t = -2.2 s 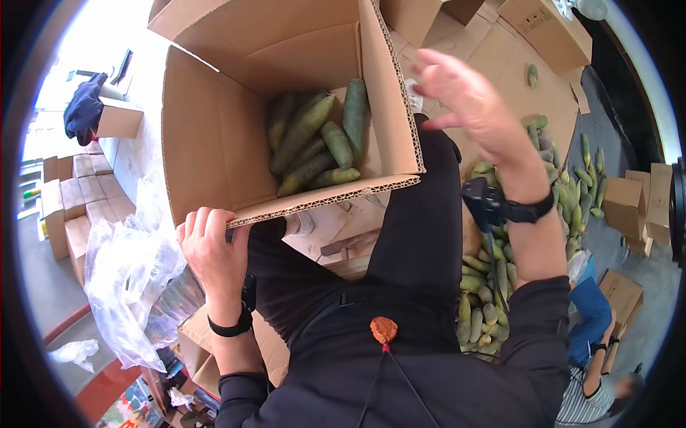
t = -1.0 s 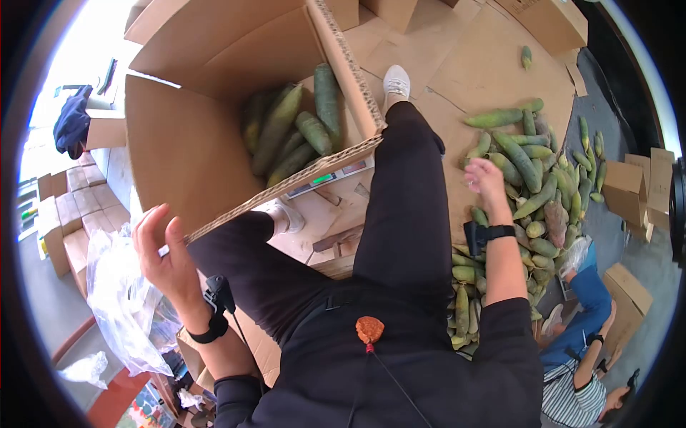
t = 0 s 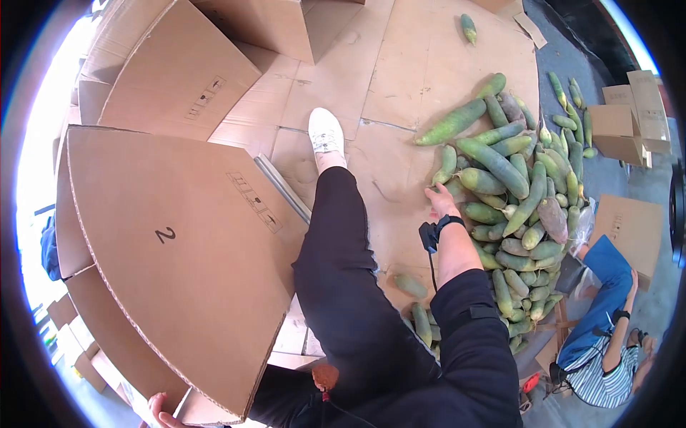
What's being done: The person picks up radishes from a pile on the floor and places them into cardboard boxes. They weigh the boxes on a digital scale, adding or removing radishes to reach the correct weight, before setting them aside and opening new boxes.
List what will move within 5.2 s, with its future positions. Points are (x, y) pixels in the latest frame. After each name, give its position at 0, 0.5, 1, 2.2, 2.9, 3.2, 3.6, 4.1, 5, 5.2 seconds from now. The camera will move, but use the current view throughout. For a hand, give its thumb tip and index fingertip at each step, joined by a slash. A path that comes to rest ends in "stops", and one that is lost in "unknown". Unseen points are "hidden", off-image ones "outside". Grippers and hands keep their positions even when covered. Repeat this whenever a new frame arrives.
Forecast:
open cardboard box marked 2, with radishes: (171, 267) (171, 273) (141, 304) (175, 293) (179, 291) (170, 285) (170, 298) (170, 279) (147, 299) (136, 328)
short green radish: (456, 189) (421, 203) (208, 264) hidden hidden hidden hidden hidden (233, 281) (233, 281)
plump yellow-green radish: hidden hidden hidden hidden (383, 219) (383, 219) (383, 219) (383, 219) (379, 202) (397, 210)
right hand: (425, 190)/(437, 184) (419, 209)/(420, 204) outside outside outside outside (354, 304)/(350, 292) (411, 231)/(414, 227) (395, 221)/(401, 227) (415, 207)/(416, 226)

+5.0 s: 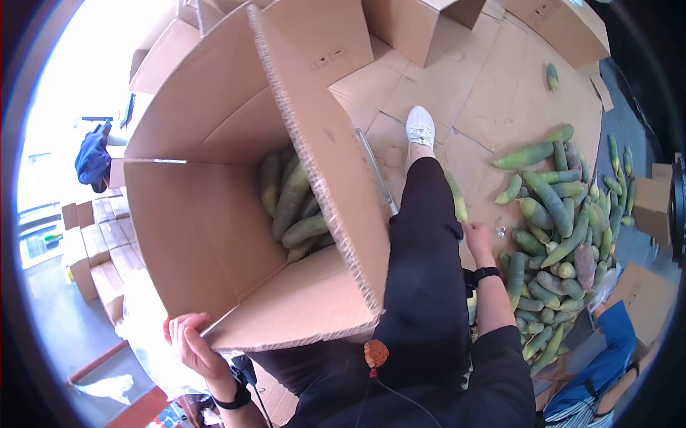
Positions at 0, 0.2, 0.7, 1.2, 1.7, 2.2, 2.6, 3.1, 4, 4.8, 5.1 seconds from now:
open cardboard box marked 2, with radishes: (263, 193) (238, 214) (205, 254) (199, 266) (191, 264) (201, 273) (198, 283) (193, 290) (205, 255) (216, 240) (246, 226)
open cardboard box marked 2, with radishes: hidden (244, 394) (244, 394) (244, 394) (244, 394) (244, 394) (244, 394) (244, 394) (244, 394) (239, 402) (242, 411)
plump yellow-green radish: (457, 200) (472, 210) (531, 182) outside (297, 127) (351, 172) stops
left hand: (186, 327)/(204, 322) (187, 327)/(202, 323) (187, 329)/(197, 326) (189, 332)/(194, 329) (189, 334)/(194, 332) (190, 330)/(192, 329) (182, 337)/(178, 334) (167, 340)/(151, 328) (202, 380)/(182, 380) (246, 403)/(249, 400) (249, 402)/(252, 402)
right hand: (464, 222)/(465, 229) (487, 211)/(482, 229) (626, 273)/(585, 300) unknown

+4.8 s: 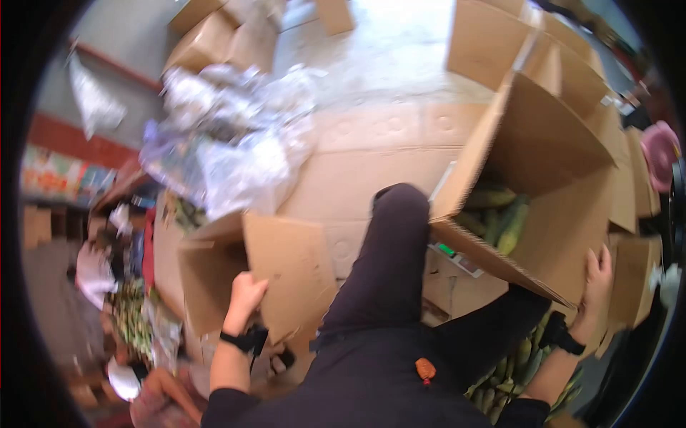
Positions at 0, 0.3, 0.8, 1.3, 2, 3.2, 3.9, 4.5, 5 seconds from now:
open cardboard box marked 2, with radishes: (522, 198) (514, 204) (522, 194) (534, 183) (447, 103) (290, 166) (294, 171) stops
open cardboard box marked 2, with radishes: (259, 273) (244, 283) (256, 275) (256, 275) (256, 275) (256, 275) (256, 275) (270, 302) (280, 313)
left hand: (266, 281)/(266, 280) (265, 282)/(261, 282) (335, 194)/(323, 171) (481, 160)/(463, 156) (364, 73)/(354, 78) (227, 177)/(221, 174) (267, 283)/(243, 275) (296, 348)/(284, 345) (330, 214)/(313, 207)
right hand: (592, 252)/(594, 239) (595, 248)/(596, 238) (592, 250)/(595, 237) (590, 231)/(589, 246) (563, 107)/(563, 120) (322, 176)/(338, 186) (516, 225)/(513, 238) (510, 255)/(506, 266) (514, 260)/(509, 270)

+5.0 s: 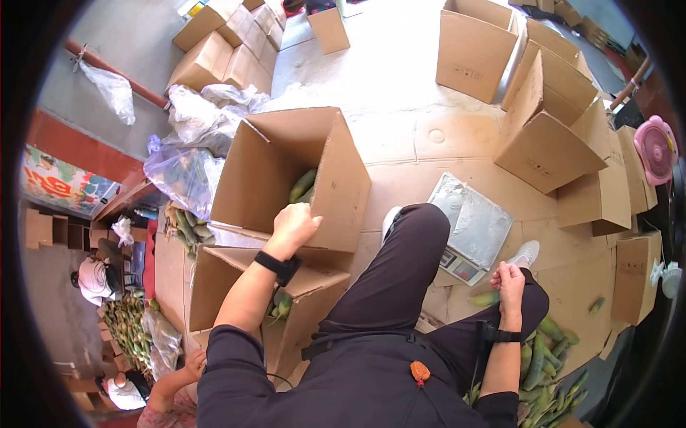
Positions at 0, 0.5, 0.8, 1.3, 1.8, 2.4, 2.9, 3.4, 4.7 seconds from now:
open cardboard box marked 2, with radishes: (292, 182) (308, 199) stops
open cardboard box with printed handling symbols: (552, 128) (552, 128) (552, 128) (552, 128) (548, 126) (542, 137) (527, 159) (483, 192) (459, 169)
left hand: (321, 220)/(306, 215) (305, 256)/(293, 256) (344, 208)/(345, 181) (520, 151)/(529, 127) (550, 133)/(552, 126) (555, 105)/(554, 102) (559, 135)/(559, 127) (448, 262)/(467, 259) (441, 268)/(453, 265)
right hand: (503, 261)/(499, 271) (498, 260)/(494, 270) (499, 256)/(495, 266) (495, 255)/(492, 262) (502, 247)/(498, 254) (512, 236)/(510, 232) (510, 244)/(507, 240) (475, 259)/(476, 249) (524, 348)/(520, 346)

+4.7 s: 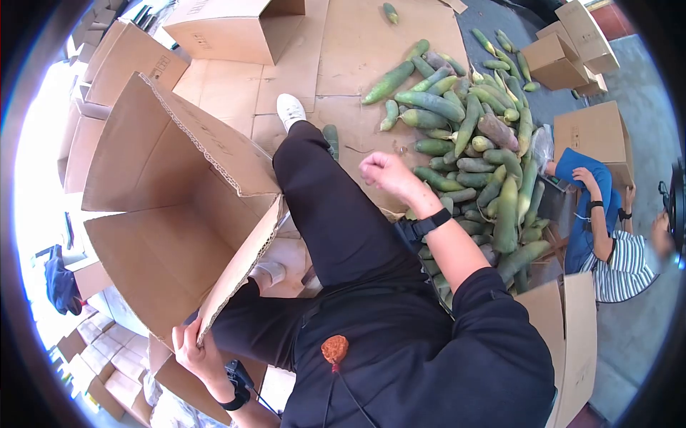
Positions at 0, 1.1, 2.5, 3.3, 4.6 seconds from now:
open cardboard box with printed handling symbols: (182, 203) (189, 202) (169, 217) (170, 200) (191, 195)
long curved green radish: (437, 179) (428, 175) (241, 50) hidden hidden
right hand: (363, 166)/(360, 169) (429, 191)/(430, 173) (334, 97)/outside (214, 245)/(208, 239) (384, 218)/(388, 220)

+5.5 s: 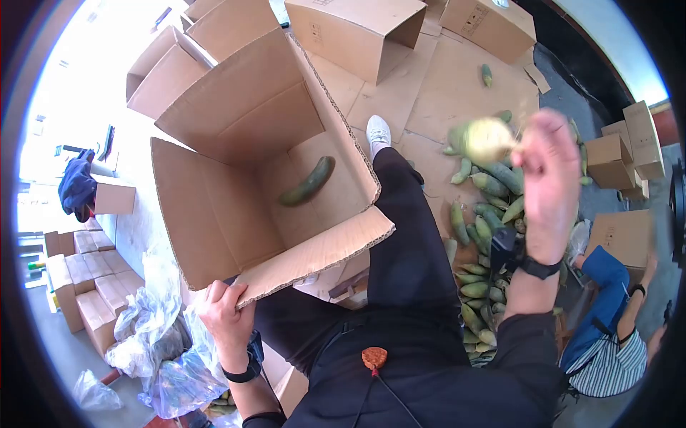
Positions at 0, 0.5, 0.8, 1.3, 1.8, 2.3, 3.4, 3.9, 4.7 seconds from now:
open cardboard box with printed handling symbols: (268, 171) (244, 193) (259, 159) (269, 156) (267, 156) (276, 164) (279, 161) (272, 166) (263, 157)
plump green radish with long root: (480, 140) (318, 192) hidden hidden hidden (332, 172) stops
straight dark green radish with pale end: (411, 175) (411, 175) (411, 175) (411, 175) (411, 175) (411, 175) (411, 175) (409, 172) (448, 113)
left hand: (248, 295)/(241, 288) (249, 284)/(216, 267) (236, 290)/(210, 260) (195, 258)/(188, 240) (186, 258)/(183, 240) (185, 261)/(183, 242) (200, 239)/(196, 227) (196, 240)/(194, 230) (184, 259)/(181, 240)
right hand: (541, 131)/(533, 117) (275, 83)/(253, 87) (307, 206)/(303, 201) (312, 212)/(311, 207) (332, 209)/(334, 200) (421, 213)/(421, 204) (396, 206)/(392, 204) (398, 204)/(397, 200) (482, 160)/(474, 136)

